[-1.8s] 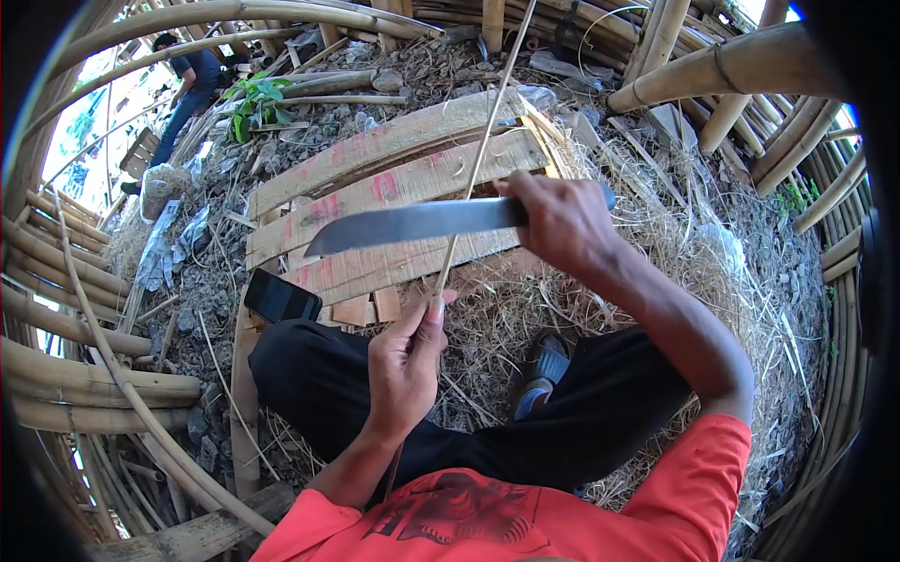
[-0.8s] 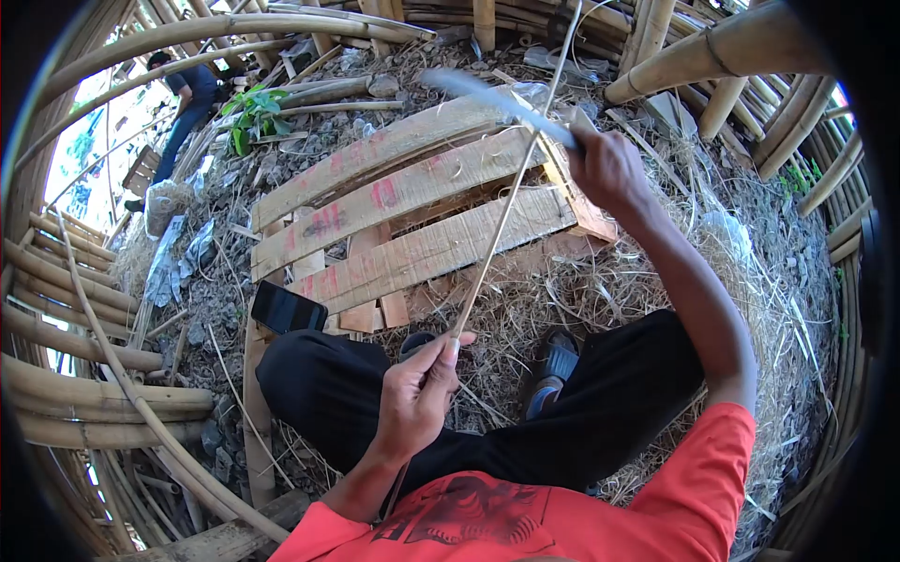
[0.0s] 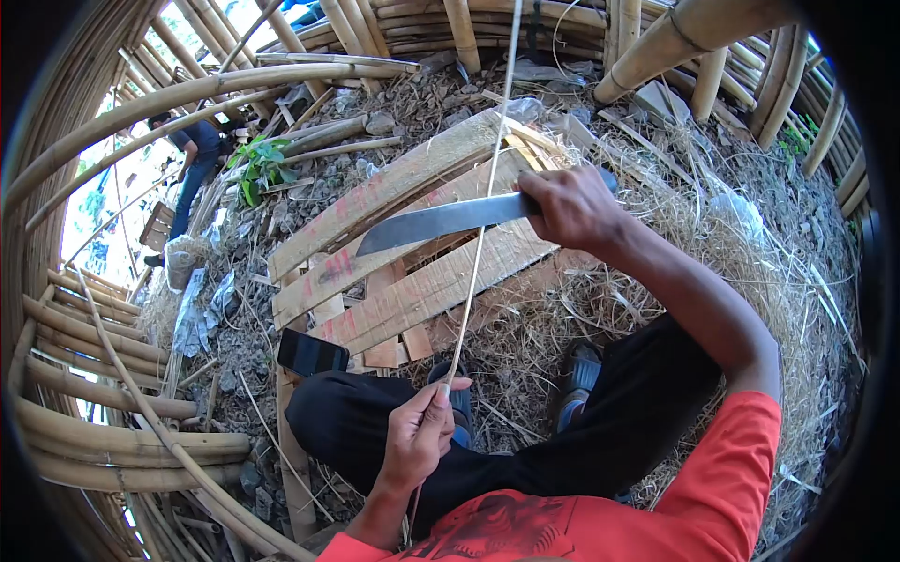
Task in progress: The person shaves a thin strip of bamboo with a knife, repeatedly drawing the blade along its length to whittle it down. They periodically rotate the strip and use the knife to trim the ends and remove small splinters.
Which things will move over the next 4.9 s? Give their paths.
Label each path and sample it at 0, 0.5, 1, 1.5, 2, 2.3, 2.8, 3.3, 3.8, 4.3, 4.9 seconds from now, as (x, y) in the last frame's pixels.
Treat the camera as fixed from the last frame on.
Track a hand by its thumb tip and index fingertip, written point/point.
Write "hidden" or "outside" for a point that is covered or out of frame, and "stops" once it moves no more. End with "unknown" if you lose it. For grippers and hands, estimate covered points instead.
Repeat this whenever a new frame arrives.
large knife with dark handle: (485, 211) (485, 278) (479, 263) (547, 139) (501, 168) (454, 319) (458, 287) (518, 152) (509, 152) (456, 332) (471, 261)
thin bamboo strip: (474, 274) (483, 291) (457, 281) (478, 294) (478, 305) (459, 283) (446, 293) (464, 303) (488, 300) (444, 292) (416, 304)
left hand: (443, 394)/(466, 384) (427, 424)/(445, 416) (420, 423)/(442, 418) (439, 436)/(461, 432) (455, 383)/(470, 390) (453, 358)/(463, 358) (440, 360)/(439, 335) (440, 394)/(443, 378) (459, 405)/(470, 416) (442, 367)/(455, 372) (425, 384)/(430, 384)
right hand: (534, 191)/(537, 193) (534, 224)/(543, 229) (524, 246)/(529, 243) (543, 162)/(537, 187) (488, 206)/(492, 238) (497, 306)/(511, 292) (496, 265)/(505, 258) (551, 166)/(563, 178) (498, 197)/(511, 218) (498, 309)/(503, 295) (513, 219)/(516, 218)

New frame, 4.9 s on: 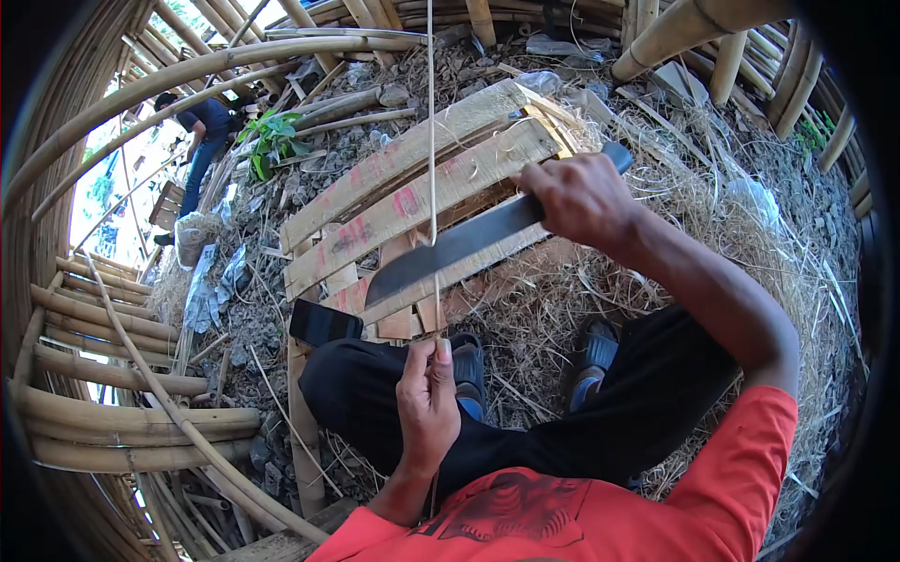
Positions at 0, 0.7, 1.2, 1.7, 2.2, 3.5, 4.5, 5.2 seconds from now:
large knife with dark handle: (492, 226) (600, 83) (575, 90) (506, 211) (494, 213) (496, 221) (660, 86) (582, 59)
thin bamboo strip: (436, 270) (522, 287) (535, 260) (485, 263) (490, 268) (478, 281) (464, 280) (531, 244)
left hand: (444, 353)/(448, 354) (488, 403)/(491, 406) (503, 387)/(506, 393) (479, 331)/(487, 349) (483, 368)/(490, 379) (474, 377)/(480, 384) (466, 364)/(472, 376) (512, 347)/(521, 356)
right hand: (536, 184)/(539, 185) (615, 100)/(622, 116) (562, 125)/(556, 153) (542, 215)/(549, 200) (545, 184)/(538, 178) (538, 188)/(546, 191) (651, 97)/(659, 122) (556, 103)/(554, 124)

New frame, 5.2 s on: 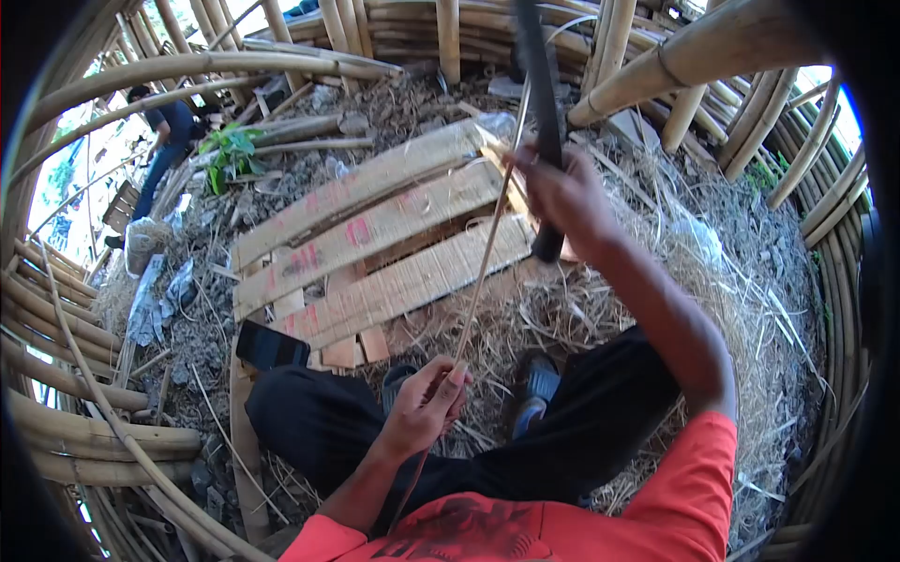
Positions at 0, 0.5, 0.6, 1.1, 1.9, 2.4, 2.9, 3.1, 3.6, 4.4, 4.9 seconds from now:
large knife with dark handle: (544, 112) (421, 306) (422, 307) (436, 292) (513, 162) (550, 89) (612, 71) (615, 102) (487, 114) (448, 197) (437, 226)
thin bamboo strip: (481, 278) (436, 278) (442, 279) (437, 281) (449, 288) (473, 254) (530, 296) (440, 228) (437, 246) (429, 259) (437, 262)
left hand: (459, 373)/(468, 382) (419, 353)/(432, 371) (423, 355)/(435, 373) (421, 362)/(428, 379) (431, 371)/(436, 387) (448, 376)/(454, 396) (450, 398)/(452, 414) (419, 356)/(430, 370) (425, 328)/(437, 343) (421, 317)/(423, 331) (426, 316)/(428, 329)
right hand: (515, 151)/(511, 169) (473, 296)/(479, 284) (466, 302)/(471, 286) (476, 261)/(474, 255) (553, 161)/(552, 162) (585, 102)/(588, 104) (615, 82)/(620, 83) (604, 103)/(613, 106) (505, 134)/(505, 165) (468, 208)/(483, 227) (457, 235)/(477, 252)

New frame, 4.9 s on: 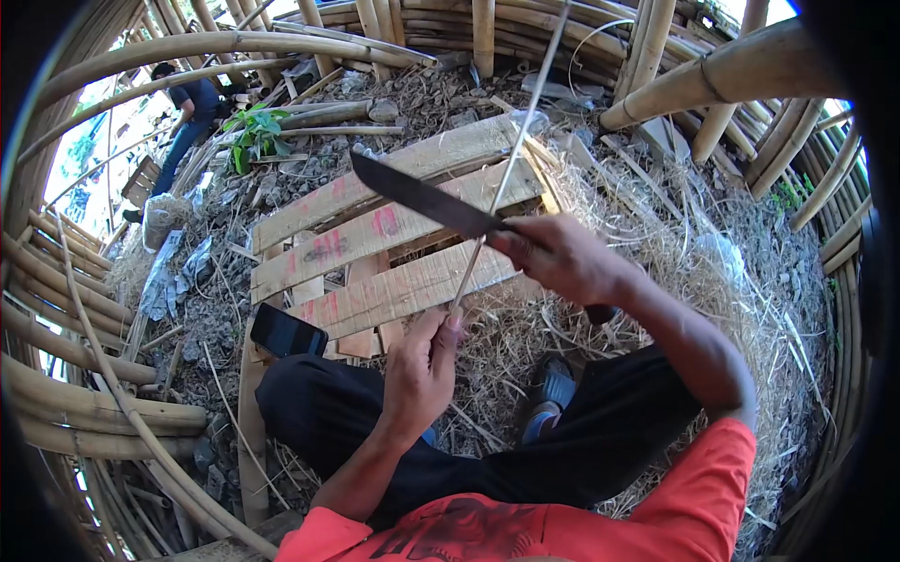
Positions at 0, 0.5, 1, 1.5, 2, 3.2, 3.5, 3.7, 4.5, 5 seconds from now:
large knife with dark handle: (475, 225) (567, 132) (522, 175) (510, 196) (437, 295) (456, 258) (495, 183) (525, 156) (463, 243) (438, 286)
thin bamboo strip: (472, 261) (515, 269) (467, 279) (455, 280) (442, 278) (444, 283) (471, 281) (480, 286) (448, 280) (450, 282)
left hand: (458, 318)/(457, 331) (462, 365)/(468, 376) (430, 388)/(429, 397) (418, 384)/(418, 394) (421, 358)/(427, 371) (433, 336)/(439, 354) (451, 342)/(459, 354) (455, 353)/(465, 364) (429, 349)/(437, 374) (432, 343)/(438, 364)
right hand: (497, 236)/(514, 254) (551, 151)/(550, 185) (544, 172)/(549, 199) (516, 202)/(529, 240) (461, 288)/(471, 295) (469, 274)/(479, 288) (481, 209)/(485, 236) (505, 172)/(517, 203) (487, 230)/(485, 247) (469, 256)/(477, 266)

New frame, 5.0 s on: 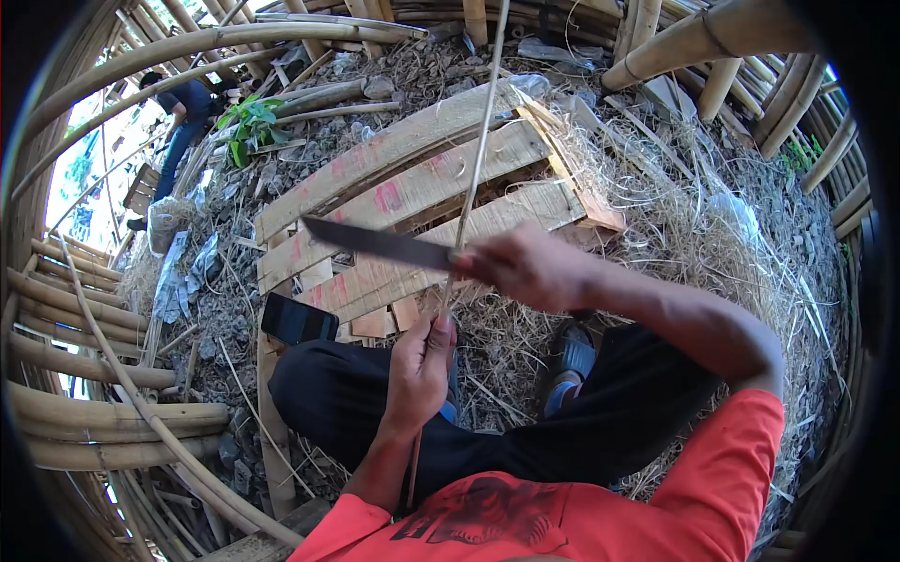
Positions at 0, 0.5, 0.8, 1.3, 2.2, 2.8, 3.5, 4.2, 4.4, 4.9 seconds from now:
large knife with dark handle: (444, 259) (520, 140) (510, 152) (631, 174) (600, 65) (483, 114) (468, 197) (531, 149) (479, 189) (480, 132)
thin bamboo strip: (457, 253) (485, 258) (482, 266) (508, 312) (558, 150) (484, 165) (498, 162) (469, 179) (503, 176) (499, 175)
left hand: (442, 319)/(451, 341) (473, 326)/(475, 310) (486, 308)/(480, 292) (468, 389)/(466, 406) (509, 260)/(497, 221) (503, 221)/(493, 211) (511, 233)/(519, 239) (489, 207)/(501, 216) (516, 222)/(524, 231) (511, 167)/(521, 192)
right hand: (475, 224)/(485, 234) (499, 162)/(513, 182) (493, 174)/(514, 190) (604, 79)/(612, 98) (572, 88)/(575, 102) (498, 165)/(500, 155) (538, 178)/(537, 154) (577, 141)/(577, 121) (535, 164)/(545, 147) (533, 115)/(535, 97)

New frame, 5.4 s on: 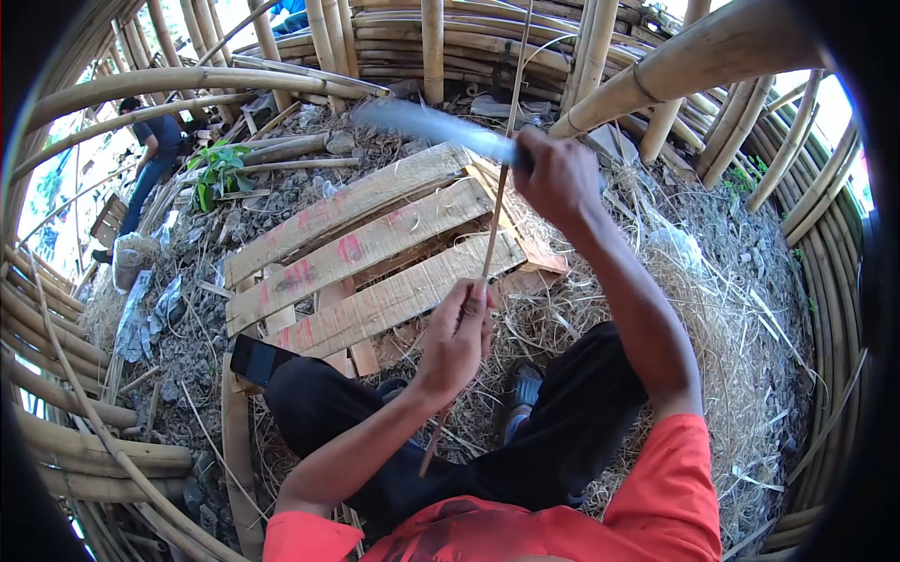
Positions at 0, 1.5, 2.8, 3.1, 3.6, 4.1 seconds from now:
large knife with dark handle: (478, 142) (490, 125) (468, 138) (412, 291) (425, 254) (454, 182)
thin bamboo strip: (492, 236) (474, 236) (437, 268) (419, 258) (423, 268) (432, 271)
left hand: (474, 286)/(489, 303) (460, 328)/(467, 345) (433, 333)/(445, 352) (415, 325)/(429, 343) (425, 338)/(438, 357) (421, 334)/(434, 354)
right hand: (514, 158)/(519, 159) (509, 162)/(510, 161) (489, 183)/(493, 185) (458, 276)/(449, 260) (469, 218)/(473, 224) (479, 215)/(480, 217)

